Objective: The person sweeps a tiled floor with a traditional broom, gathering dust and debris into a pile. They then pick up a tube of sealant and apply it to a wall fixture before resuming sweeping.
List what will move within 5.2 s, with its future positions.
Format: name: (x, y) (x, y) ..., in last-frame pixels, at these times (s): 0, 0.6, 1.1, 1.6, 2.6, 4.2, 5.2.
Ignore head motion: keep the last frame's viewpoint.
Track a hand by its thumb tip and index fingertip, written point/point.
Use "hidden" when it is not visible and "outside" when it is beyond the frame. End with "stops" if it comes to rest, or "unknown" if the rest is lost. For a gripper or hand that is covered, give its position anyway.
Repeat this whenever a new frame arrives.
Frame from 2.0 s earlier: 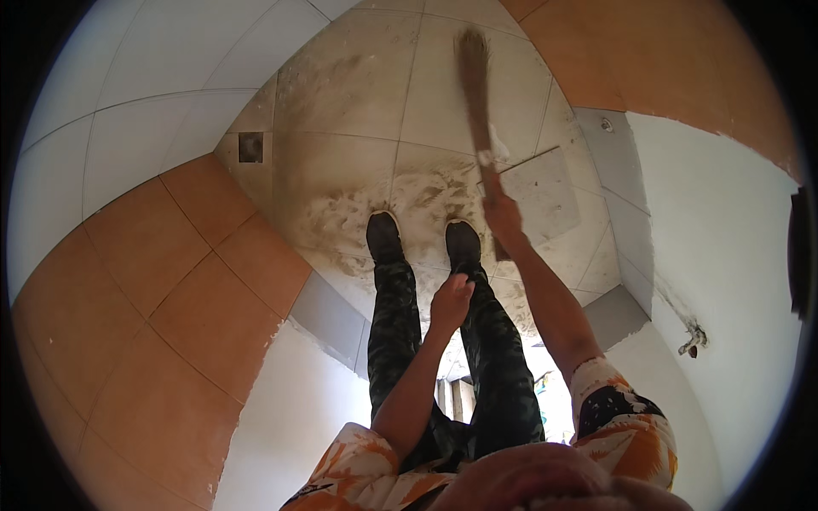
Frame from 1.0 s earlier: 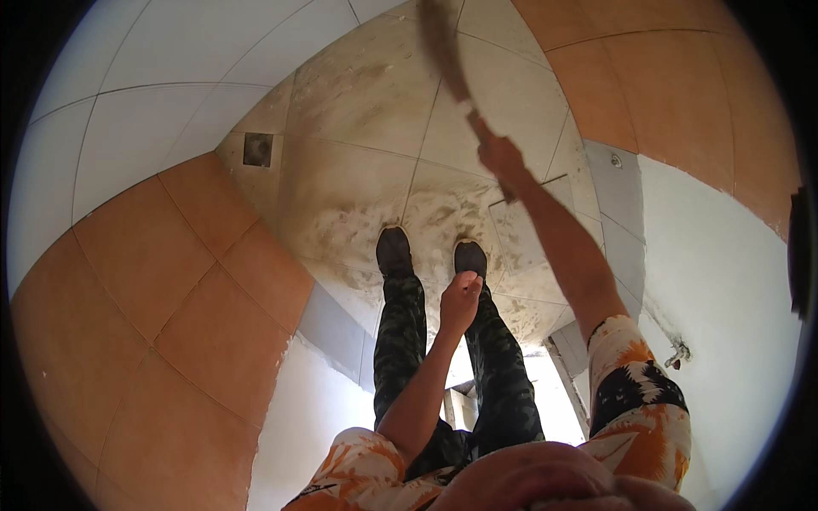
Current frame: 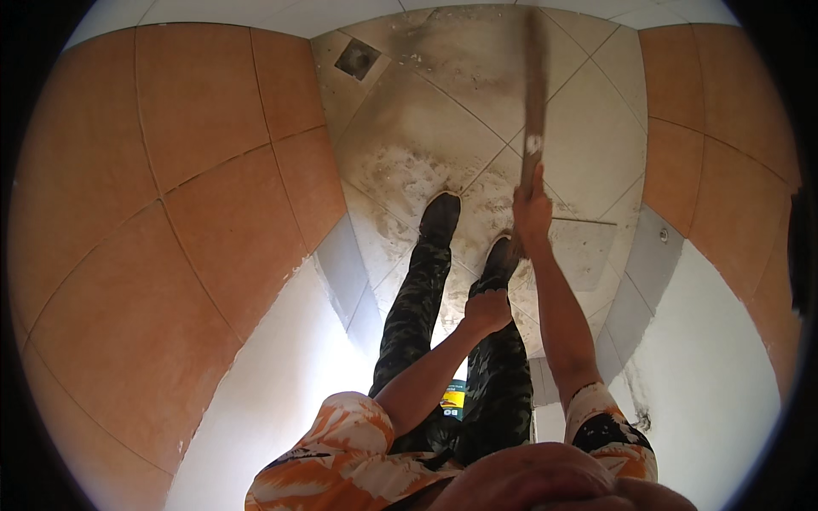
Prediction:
brown stick broom: (534, 134) (436, 142) (427, 127) (568, 109) (621, 192) (589, 276) (636, 317)
left hand: (502, 305)/(498, 300) (512, 304)/(501, 294) (514, 308)/(507, 293) (507, 297)/(504, 283) (511, 298)/(506, 286) (488, 285)/(486, 272) (482, 262)/(482, 256)
right hand: (517, 189)/(540, 160) (451, 204)/(459, 166) (433, 180)/(439, 144) (541, 143)/(571, 122) (595, 226)/(619, 206) (556, 285)/(574, 286) (618, 347)/(636, 327)

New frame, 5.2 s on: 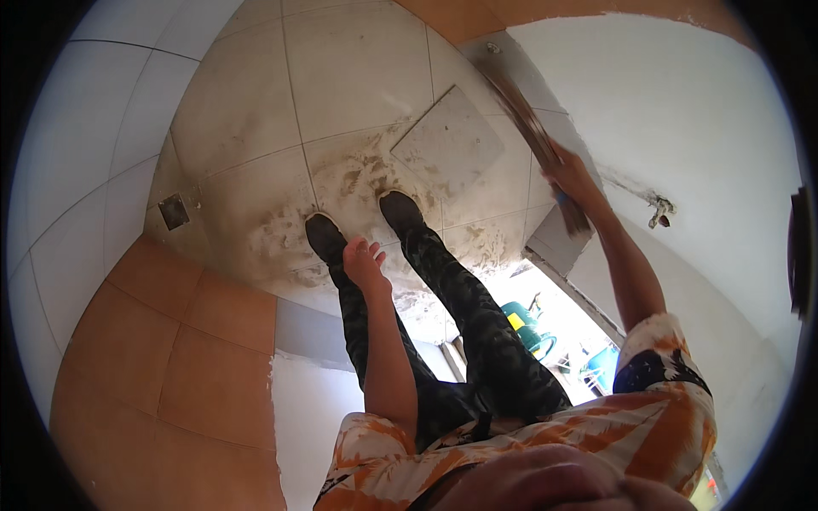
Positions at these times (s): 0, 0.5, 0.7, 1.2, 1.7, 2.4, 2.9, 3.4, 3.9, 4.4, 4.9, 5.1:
brown stick broom: (536, 138) (352, 150) (387, 123) (401, 102) (347, 94) (303, 107) (263, 184) (229, 208) (296, 192) (264, 201) (230, 219) (214, 238)
left hand: (362, 243)/(361, 237) (363, 260)/(358, 257) (366, 264)/(360, 264) (367, 256)/(363, 250) (361, 250)/(355, 244) (371, 229)/(378, 224) (440, 238)/(425, 233) (444, 234)/(426, 224) (464, 249)/(452, 230) (460, 252)/(450, 233) (456, 242)/(448, 228) (450, 242)/(449, 227)
right hand: (546, 179)/(548, 143) (375, 209)/(372, 173) (408, 187)/(406, 152) (422, 158)/(415, 121) (384, 139)/(368, 102) (364, 128)/(327, 106) (312, 209)/(284, 189) (270, 234)/(241, 210) (329, 238)/(309, 206) (300, 244)/(280, 207) (264, 259)/(246, 223) (252, 261)/(224, 235)

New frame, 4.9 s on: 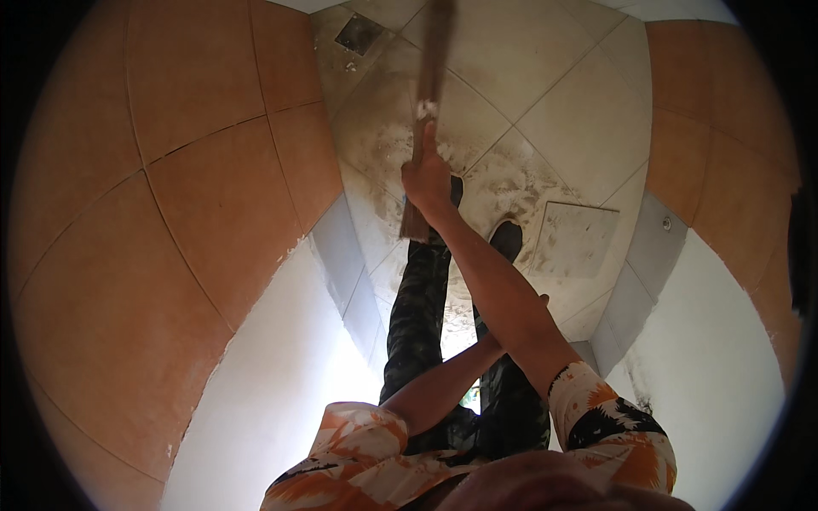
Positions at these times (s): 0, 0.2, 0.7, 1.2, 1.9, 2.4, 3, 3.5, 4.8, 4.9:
brown stick broom: (427, 106) (391, 99) (568, 166) (583, 157) (540, 223) (543, 236) (614, 232) (582, 90) (685, 215) (684, 216)
left hand: (550, 318)/(545, 300) (550, 314)/(548, 301) (535, 335)/(530, 317) (531, 335)/(527, 315) (493, 376)/(475, 370) (442, 384)/(439, 372) (354, 396)/(349, 391) (389, 403)/(385, 399) unknown
right hand: (411, 167)/(432, 124) (398, 155)/(400, 108) (540, 208)/(567, 183) (557, 204)/(582, 180) (507, 267)/(537, 248) (506, 298)/(536, 264) (576, 255)/(606, 238) (587, 143)/(585, 100) (666, 239)/(664, 219) (668, 240)/(663, 217)

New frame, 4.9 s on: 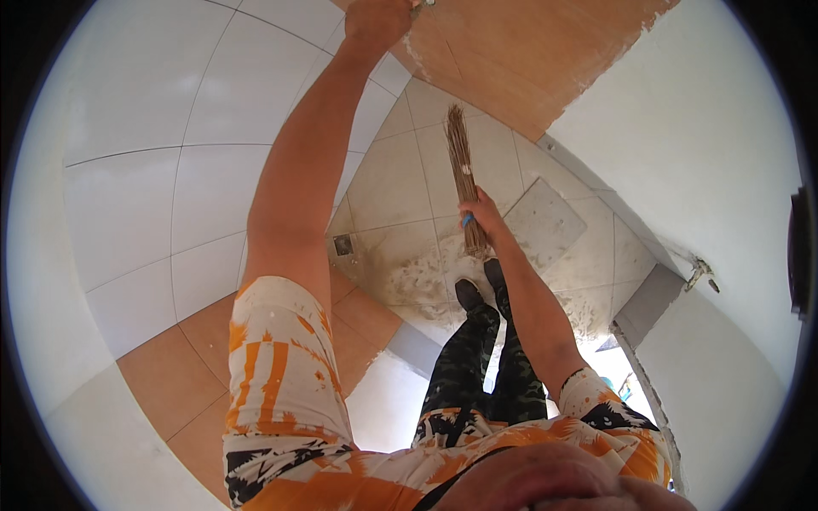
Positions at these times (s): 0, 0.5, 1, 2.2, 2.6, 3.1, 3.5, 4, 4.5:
brown stick broom: (465, 176) (463, 173) (470, 197) (453, 97) (451, 81) (457, 132) (468, 152) (500, 164) (491, 184)
left hand: (413, 6)/(396, 3) (380, 36)/(394, 41) (414, 33)/(414, 35) (426, 45)/(430, 43) (433, 42)/(435, 42) (360, 52)/(364, 44) (268, 109)/(256, 83) (174, 136)/(163, 132) (208, 357)/(206, 345)
right hand: (460, 204)/(465, 191) (458, 202)/(468, 188) (469, 228)/(474, 217) (432, 58)/(430, 86) (425, 49)/(426, 63) (475, 180)/(483, 141) (488, 208)/(495, 168) (528, 219)/(528, 180) (506, 227)/(512, 198)

